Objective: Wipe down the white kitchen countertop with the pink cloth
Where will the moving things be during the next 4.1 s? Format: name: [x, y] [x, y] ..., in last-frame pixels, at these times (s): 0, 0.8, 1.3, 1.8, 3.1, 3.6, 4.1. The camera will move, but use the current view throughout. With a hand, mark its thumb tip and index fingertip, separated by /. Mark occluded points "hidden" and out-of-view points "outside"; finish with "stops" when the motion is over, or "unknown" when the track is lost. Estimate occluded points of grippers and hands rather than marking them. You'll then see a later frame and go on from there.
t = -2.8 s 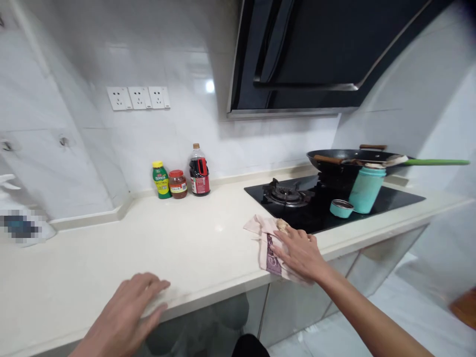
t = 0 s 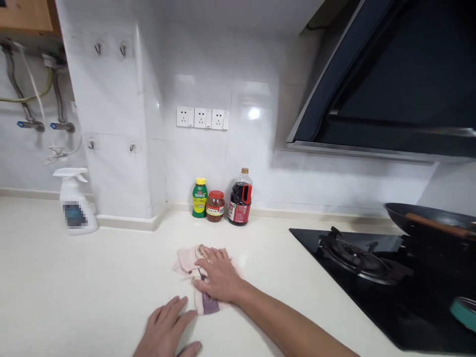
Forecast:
pink cloth with purple print: [205, 276] [266, 252] [209, 239] [159, 253] [225, 244] [174, 296] [182, 354]
right hand: [194, 284]/[195, 265] [262, 251]/[264, 242] [205, 237]/[210, 229] [146, 260]/[150, 246] [219, 244]/[223, 234] [169, 311]/[168, 287] [195, 315]/[189, 311]

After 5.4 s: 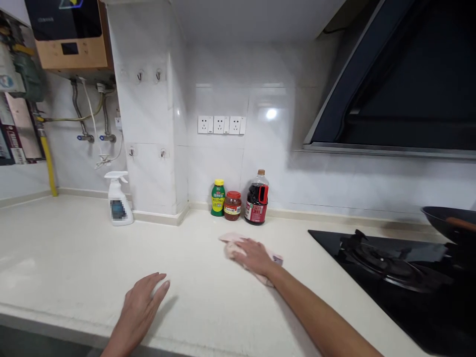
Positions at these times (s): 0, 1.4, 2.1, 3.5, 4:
pink cloth with purple print: [250, 257] [241, 336] outside [250, 343] [270, 347]
left hand: [164, 284]/[166, 279] [167, 280]/[167, 280] [168, 277]/[167, 280] [185, 291]/[185, 278] outside/[298, 343]
right hand: [233, 254]/[234, 245] outside/[224, 341] outside [233, 304]/[226, 297] [339, 312]/[330, 308]

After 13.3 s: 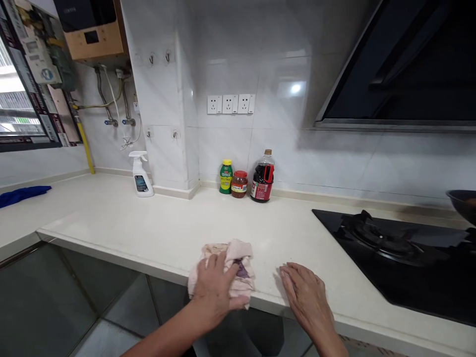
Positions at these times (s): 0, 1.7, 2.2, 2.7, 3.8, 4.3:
pink cloth with purple print: [225, 273] [286, 293] [222, 233] hidden [225, 209] [295, 223]
left hand: [248, 303]/[238, 267] [210, 251]/[210, 245] [204, 232]/[203, 225] [204, 233]/[201, 227] [202, 253]/[205, 240] [205, 251]/[205, 242]
right hand: [286, 275]/[280, 270] [292, 316]/[270, 286] [207, 235]/[212, 220] unknown

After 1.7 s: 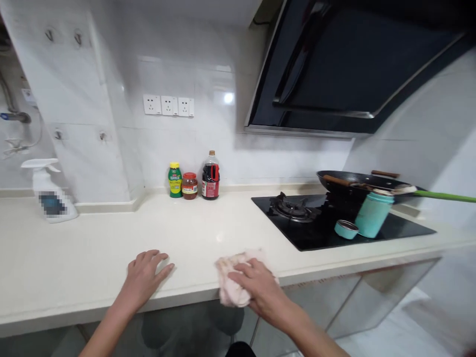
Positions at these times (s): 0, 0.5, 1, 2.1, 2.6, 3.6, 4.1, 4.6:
pink cloth with purple print: [242, 277] [179, 241] hidden [179, 216] [241, 214] [276, 250] [218, 223] [169, 256]
left hand: [167, 265]/[166, 258] [157, 246]/[155, 239] [158, 248]/[153, 242] [158, 270]/[160, 255] [162, 267]/[161, 257] [165, 269]/[165, 259] [164, 266]/[164, 255] [156, 259]/[152, 244]
right hand: [248, 294]/[229, 277] [161, 249]/[166, 230] unknown

